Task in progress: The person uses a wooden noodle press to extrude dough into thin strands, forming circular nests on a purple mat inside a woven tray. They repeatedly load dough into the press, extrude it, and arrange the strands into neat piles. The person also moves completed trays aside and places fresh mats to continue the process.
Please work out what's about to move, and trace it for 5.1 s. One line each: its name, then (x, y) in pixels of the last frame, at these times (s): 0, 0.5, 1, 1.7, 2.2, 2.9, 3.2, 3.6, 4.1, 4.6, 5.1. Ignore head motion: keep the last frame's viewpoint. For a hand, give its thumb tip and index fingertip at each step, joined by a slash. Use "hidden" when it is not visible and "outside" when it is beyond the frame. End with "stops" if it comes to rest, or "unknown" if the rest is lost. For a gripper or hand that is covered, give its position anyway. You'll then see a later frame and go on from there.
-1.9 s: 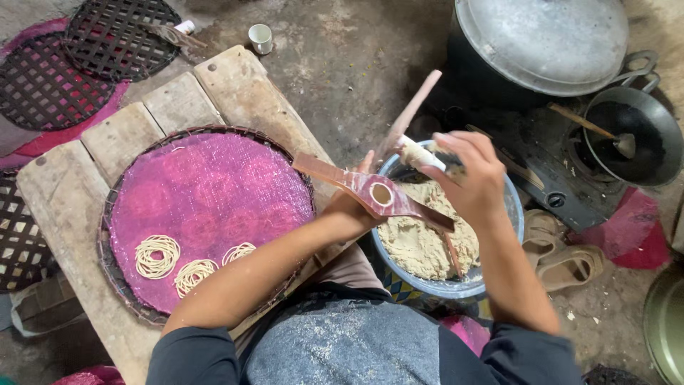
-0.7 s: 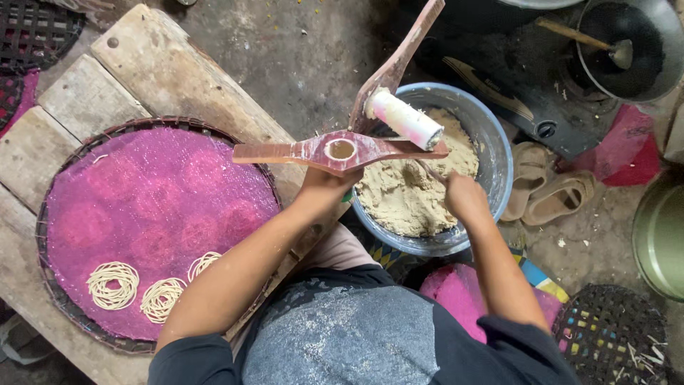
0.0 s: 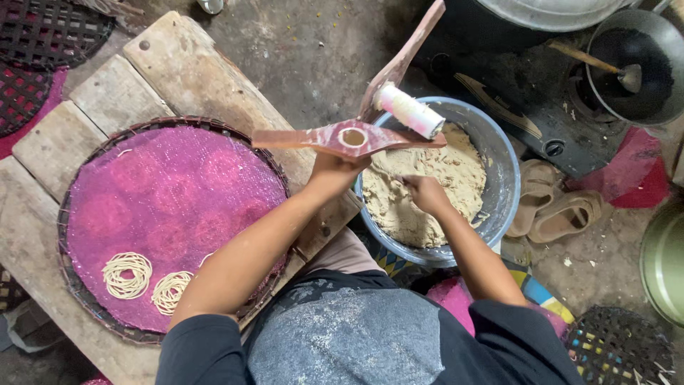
wooden noodle press: (357, 134) (406, 167) (390, 185) (394, 188) (401, 179) (416, 155) (421, 156) (359, 103) (194, 298) (78, 345) (123, 210)
wooden dough spatula: (400, 180) (474, 205) (478, 216) (470, 199) (509, 187) (452, 183) (482, 187) (438, 203) (405, 236) stops
woven tray with purple mat: (174, 228) (174, 228) (174, 228) (174, 228) (174, 228) (174, 228) (174, 228) (174, 228) (174, 228) (174, 228) (134, 220)
left hand: (374, 160)/(369, 140) (417, 185)/(418, 158) (411, 217)/(414, 196) (410, 213)/(422, 171) (426, 188)/(428, 147) (426, 171)/(428, 138) (430, 184)/(429, 109) (378, 132)/(364, 109) (206, 335)/(202, 292) (127, 348)/(128, 321) outside
right hand: (400, 180)/(392, 169) (500, 224)/(483, 211) (533, 263)/(533, 250) (554, 256)/(553, 246) (574, 251)/(571, 231) (452, 229)/(461, 195) (478, 233)/(479, 205) (435, 238)/(438, 215) (271, 260)/(219, 145) outside (159, 313)/(160, 248)

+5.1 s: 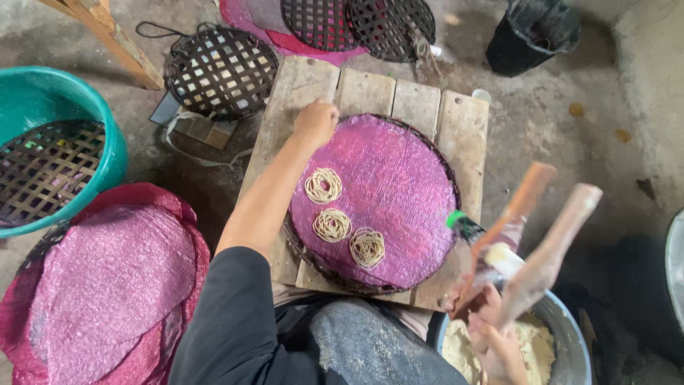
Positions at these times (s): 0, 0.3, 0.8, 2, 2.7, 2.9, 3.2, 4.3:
wooden noodle press: (511, 257) (540, 279) (472, 228) (321, 171) (349, 166) (354, 162) (357, 156) (359, 119)
left hand: (340, 120)/(342, 117) (346, 109)/(341, 111) (295, 207)/(286, 188) (228, 113)/(252, 123) (302, 142)/(336, 174) (306, 166)/(311, 151) (266, 129)/(299, 111) (274, 66)/(299, 77)
right hand: (473, 321)/(469, 277) (491, 330)/(485, 287) (454, 290)/(441, 258) (352, 187)/(374, 223) (372, 186)/(380, 205) (379, 184)/(381, 197) (392, 175)/(384, 203) (386, 131)/(404, 161)

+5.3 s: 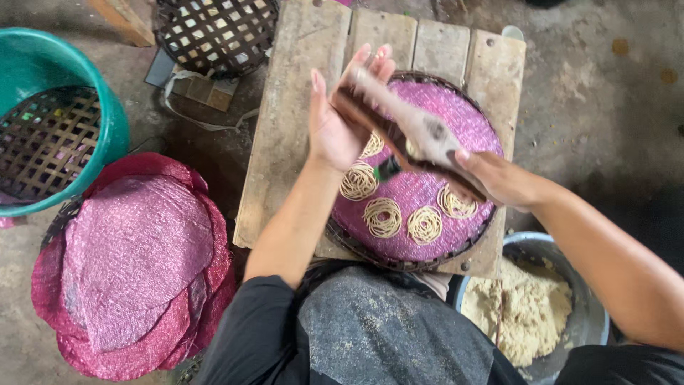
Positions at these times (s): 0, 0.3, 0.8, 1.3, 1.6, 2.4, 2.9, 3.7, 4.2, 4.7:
wooden noodle press: (422, 134) (437, 154) (443, 155) (470, 151) (481, 147) (538, 349) (596, 334) (561, 272) (564, 271) (601, 340)
wooden dough spatula: (499, 319) (499, 319) (499, 319) (499, 319) (499, 319) (499, 319) (508, 331) (517, 342) (490, 316) outside
left hand: (313, 81)/(361, 62) (351, 83)/(372, 105) (361, 87)/(382, 109) (391, 92)/(434, 108) (423, 127)/(440, 144) (538, 365)/(542, 356) (568, 319)/(586, 322) (547, 296)/(544, 293) (558, 297)/(560, 282) (591, 355)/(618, 342)
right hand: (462, 151)/(454, 183) (467, 176)/(473, 196) (472, 179)/(477, 197) (498, 174)/(508, 198) (509, 172)/(508, 184) outside/(589, 319) outside (542, 360)/(547, 358) (519, 331)/(517, 315) outside

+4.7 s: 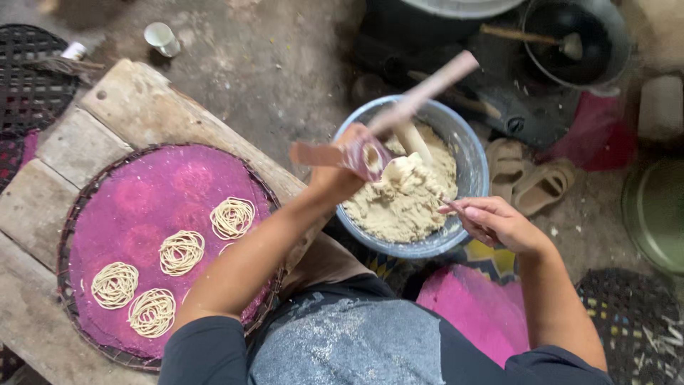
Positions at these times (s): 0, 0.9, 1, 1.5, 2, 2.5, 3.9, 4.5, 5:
wooden noodle press: (369, 152) (374, 157) (359, 148) (356, 143) (358, 141) (382, 129) (426, 178) (253, 247) (181, 241)
wooden dough spatula: (446, 203) (407, 177) (414, 170) (426, 163) (411, 153) (443, 144) hidden hidden (353, 185)
left hand: (381, 168)/(374, 138) (390, 180)/(388, 150) (381, 177)/(370, 147) (375, 157)/(368, 132) (381, 152)/(374, 127) (396, 128)/(392, 102) (400, 217)/(415, 209) (278, 250)/(263, 230) (193, 274)/(194, 249)
right hand: (465, 212)/(443, 209) (431, 181)/(424, 174) (466, 182)/(448, 171) (478, 184)/(469, 173) (454, 173)/(444, 162) (452, 170)/(452, 142) (511, 159)/(473, 101) (283, 264)/(235, 278) (344, 186)/(354, 175)

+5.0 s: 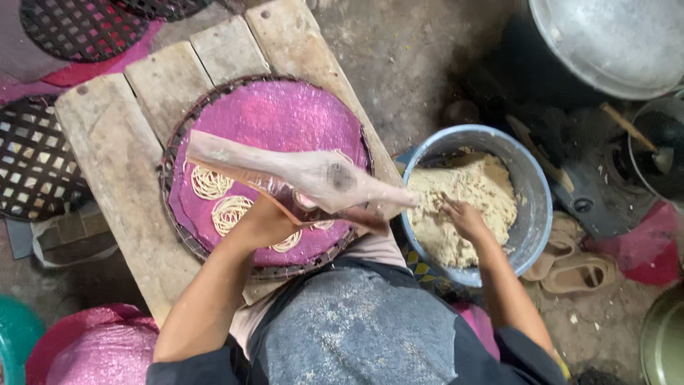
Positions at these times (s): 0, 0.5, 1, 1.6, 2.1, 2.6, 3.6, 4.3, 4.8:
wooden noodle press: (321, 182) (353, 152) (404, 63) (396, 87) (390, 104) (240, 185) (230, 176) (257, 133) (263, 127)
woven tray with purple mat: (267, 175) (267, 175) (276, 145) (261, 158) (244, 142) stops
left hand: (320, 214)/(325, 193) (291, 191)/(267, 144) (206, 227)/(183, 220) (106, 160)/(91, 151) (116, 185)/(100, 160) (70, 189)/(124, 110) (93, 174)/(122, 168) (209, 162)/(227, 144) (106, 115)/(158, 78)
right hand: (436, 198)/(443, 192) (371, 235)/(349, 212) (379, 119)/(392, 85) (363, 145)/(370, 113) (351, 167)/(357, 131) (312, 169)/(306, 222) (267, 171)/(320, 194) (292, 140)/(316, 154) (313, 114)/(323, 156)

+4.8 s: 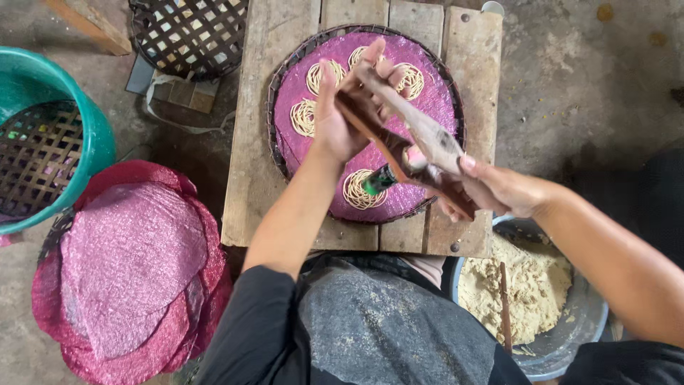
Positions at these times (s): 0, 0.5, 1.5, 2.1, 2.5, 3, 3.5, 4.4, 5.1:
wooden noodle press: (422, 144) (422, 119) (442, 98) (466, 86) (473, 76) (481, 73) (496, 75) (460, 162) (479, 145)
left hand: (319, 64)/(375, 58) (324, 50)/(355, 66) (400, 95)/(401, 92) outside/(410, 24) outside/(413, 23) outside/(428, 13) (448, 53)/(451, 72) (382, 94)/(400, 114) (408, 81)/(450, 90)
right hand: (466, 158)/(442, 194) (454, 133)/(463, 172) (474, 120)/(463, 142) (496, 103)/(492, 144) (497, 93)/(510, 132) (510, 93)/(518, 126) (521, 100)/(512, 116) (489, 179)/(488, 194) (508, 163)/(514, 187)

